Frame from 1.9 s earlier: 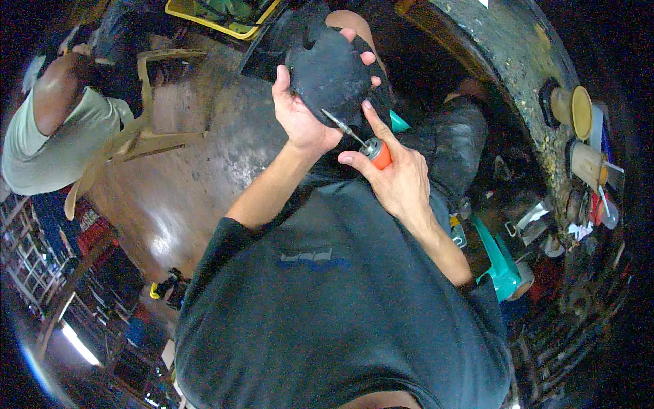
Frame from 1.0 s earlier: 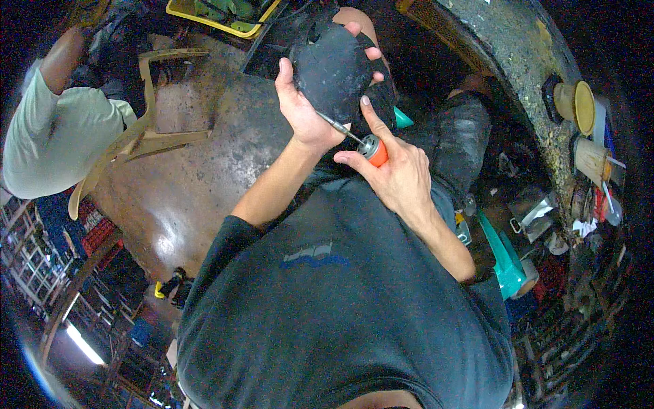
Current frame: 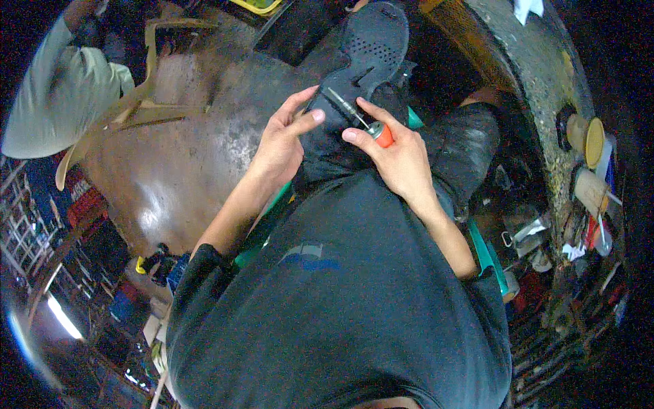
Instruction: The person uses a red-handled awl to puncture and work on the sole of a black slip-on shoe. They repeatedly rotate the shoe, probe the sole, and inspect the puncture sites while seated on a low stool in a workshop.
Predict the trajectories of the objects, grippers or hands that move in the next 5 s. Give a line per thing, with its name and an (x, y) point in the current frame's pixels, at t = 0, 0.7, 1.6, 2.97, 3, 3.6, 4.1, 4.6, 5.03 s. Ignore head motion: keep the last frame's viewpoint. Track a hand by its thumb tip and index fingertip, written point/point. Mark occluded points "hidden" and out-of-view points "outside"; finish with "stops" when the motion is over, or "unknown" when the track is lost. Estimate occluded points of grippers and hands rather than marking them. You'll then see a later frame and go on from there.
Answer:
left hand: (317, 103)/(327, 89) (323, 111)/(324, 82) (322, 111)/(325, 75) (307, 106)/(312, 83) (310, 105)/(315, 84) (316, 100)/(329, 90) stops
right hand: (341, 136)/(364, 103) (336, 139)/(361, 100) (332, 148)/(361, 100) (344, 124)/(371, 94) (344, 126)/(371, 96) (338, 135)/(371, 96) unknown

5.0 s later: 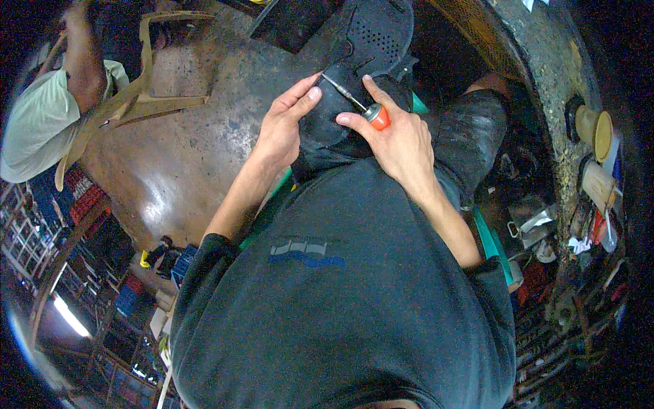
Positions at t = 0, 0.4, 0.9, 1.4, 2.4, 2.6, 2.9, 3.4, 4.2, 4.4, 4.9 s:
black slip-on shoe: (358, 70) (356, 73) (371, 31) (358, 5) (360, 8) (365, 10) (388, 18) (413, 38) (384, 30) (378, 32) (363, 34)
red-orange handled awl tool: (376, 116) (395, 120) (428, 144) (413, 139) (414, 140) (411, 137) (413, 139) (413, 142) (413, 131) (410, 133) (422, 127)
left hand: (312, 89)/(326, 77) (341, 62)/(350, 68) (351, 12)/(410, 17) outside outside outside outside/(434, 16) (391, 10)/(440, 58) (316, 0)/(421, 22) outside/(417, 18) (291, 6)/outside
right hand: (339, 123)/(369, 84) (360, 123)/(373, 89) (390, 149)/(419, 87) (372, 142)/(413, 78) (369, 146)/(409, 81) (369, 143)/(406, 83) (369, 147)/(400, 86) (368, 152)/(395, 104) (372, 132)/(408, 85) (373, 136)/(405, 87) (379, 119)/(417, 75)

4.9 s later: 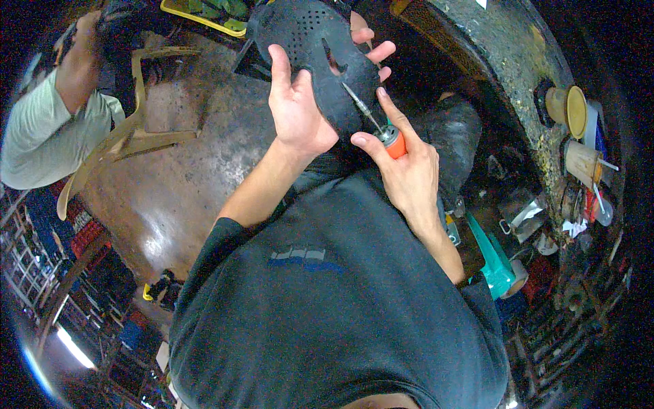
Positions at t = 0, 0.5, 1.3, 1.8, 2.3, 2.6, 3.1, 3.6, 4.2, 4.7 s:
black slip-on shoe: (327, 63) (319, 60) (314, 79) (334, 87) (352, 82) (364, 67) (289, 42) (284, 36) (284, 37) (287, 41)
red-orange handled awl tool: (391, 140) (383, 141) (394, 146) (388, 134) (414, 107) (451, 87) (369, 115) (355, 96) (348, 102) (358, 105)
left hand: (262, 47)/(352, 23) (272, 40)/(356, 22) (277, 42)/(321, 26) (300, 54)/(349, 53) (342, 139)/(335, 113) (359, 104)/(360, 72) (207, 24)/outside (176, 28)/outside (187, 14)/outside (191, 13)/outside
right hand: (350, 139)/(382, 93) (346, 145)/(373, 97) (361, 144)/(382, 119) (358, 121)/(368, 127) (387, 122)/(400, 115) (414, 99)/(434, 76) (320, 131)/(359, 44) (304, 110)/(344, 35) (303, 117)/(338, 34) (312, 124)/(346, 39)

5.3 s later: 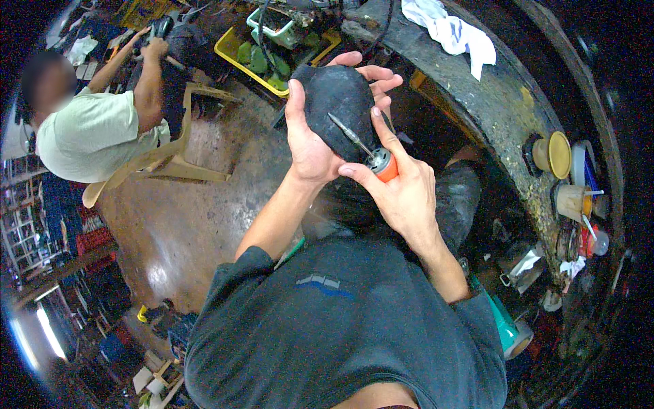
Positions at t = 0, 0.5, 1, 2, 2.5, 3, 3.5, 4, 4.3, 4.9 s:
black slip-on shoe: (335, 108) (336, 109) (336, 111) (335, 111) (343, 113) (345, 117) (346, 118) (348, 118) (342, 111) (346, 116)
red-orange handled awl tool: (381, 164) (375, 166) (393, 155) (398, 150) (398, 147) (401, 150) (403, 147) (401, 147) (403, 150) (382, 168)
left hand: (279, 74)/(359, 54) (281, 73)/(359, 55) (274, 80)/(357, 53) (286, 74)/(345, 55) (295, 76)/(356, 64) (302, 79)/(359, 67) (303, 81)/(367, 73) (315, 79)/(370, 73) (290, 77)/(347, 60) (316, 102)/(355, 77)
right hand: (344, 174)/(377, 113) (343, 180)/(374, 116) (353, 159)/(378, 114) (358, 146)/(380, 118) (354, 145)/(382, 113) (359, 147)/(383, 121) (361, 144)/(384, 122) (360, 147)/(387, 125) (362, 149)/(387, 112) (351, 151)/(368, 118)

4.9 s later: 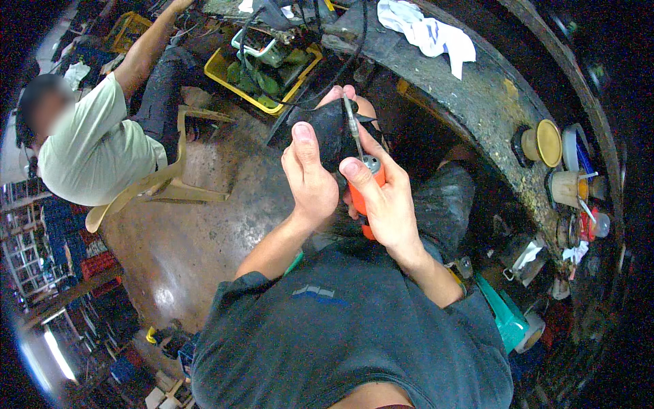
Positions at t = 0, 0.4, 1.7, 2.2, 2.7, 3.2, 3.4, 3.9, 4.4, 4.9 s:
left hand: (296, 122)/(334, 92) (306, 123)/(344, 97) (275, 116)/(325, 86) (296, 124)/(337, 95) (301, 124)/(348, 102) (291, 116)/(332, 87) (293, 117)/(337, 90) (299, 116)/(343, 92) (279, 120)/(350, 91) (271, 119)/(358, 89)
right hand: (335, 164)/(352, 131) (336, 164)/(351, 133) (348, 157)/(353, 128) (336, 161)/(350, 132) (332, 166)/(351, 133) (331, 171)/(353, 132) (330, 172)/(354, 135) (329, 170)/(354, 133) (331, 176)/(357, 134) (330, 180)/(362, 135)

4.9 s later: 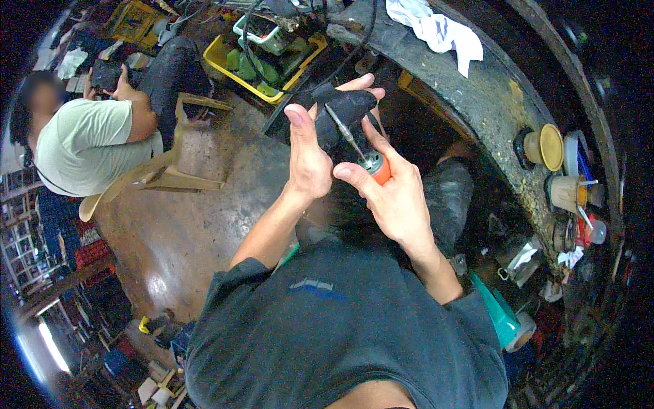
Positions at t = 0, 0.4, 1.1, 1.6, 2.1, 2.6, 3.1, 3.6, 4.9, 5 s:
black slip-on shoe: (339, 119) (341, 120) (346, 120) (347, 120) (349, 123) (324, 98) (318, 96) (369, 110) (392, 100) (430, 112)
red-orange handled awl tool: (376, 167) (374, 168) (381, 166) (378, 170) (389, 164) (413, 163) (504, 89) (520, 107) stops
left hand: (275, 106)/(365, 80) (274, 104)/(367, 81) (266, 106)/(374, 84) (262, 97)/(377, 86) (262, 90)/(374, 80) (298, 70)/(294, 56) (265, 57)/(289, 51) (314, 47)/(340, 49) (409, 106)/(396, 50) (447, 135)/(441, 62)
right hand: (332, 172)/(364, 127) (333, 175)/(366, 128) (336, 180)/(370, 119) (334, 183)/(369, 124) (347, 171)/(371, 132) (388, 186)/(410, 120) (489, 100)/(519, 79) (370, 145)/(368, 119) (386, 132)/(372, 105) (429, 126)/(403, 97)

